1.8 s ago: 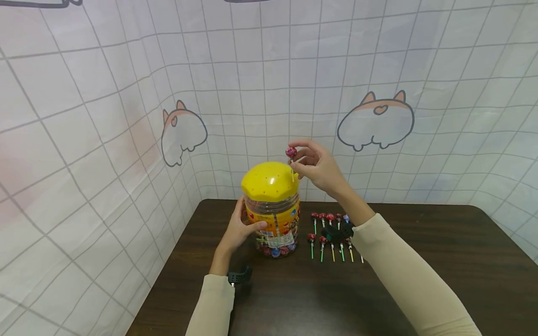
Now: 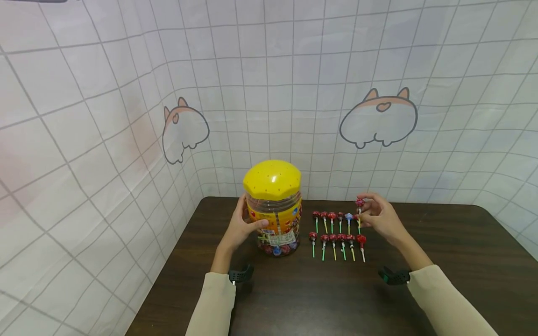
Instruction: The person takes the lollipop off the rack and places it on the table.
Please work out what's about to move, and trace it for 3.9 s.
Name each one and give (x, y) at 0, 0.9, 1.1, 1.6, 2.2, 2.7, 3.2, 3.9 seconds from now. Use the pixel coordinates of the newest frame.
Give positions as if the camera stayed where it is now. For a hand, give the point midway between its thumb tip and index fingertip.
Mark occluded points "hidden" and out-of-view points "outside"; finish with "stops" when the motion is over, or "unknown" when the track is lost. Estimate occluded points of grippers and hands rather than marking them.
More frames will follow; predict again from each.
dark pink wrapped lollipop with a yellow stick: (360, 204) (370, 222) (369, 222) (370, 224) stops
right hand: (352, 205) (362, 220) (362, 221) (362, 223) (362, 226) (361, 226) (361, 225) (370, 222)

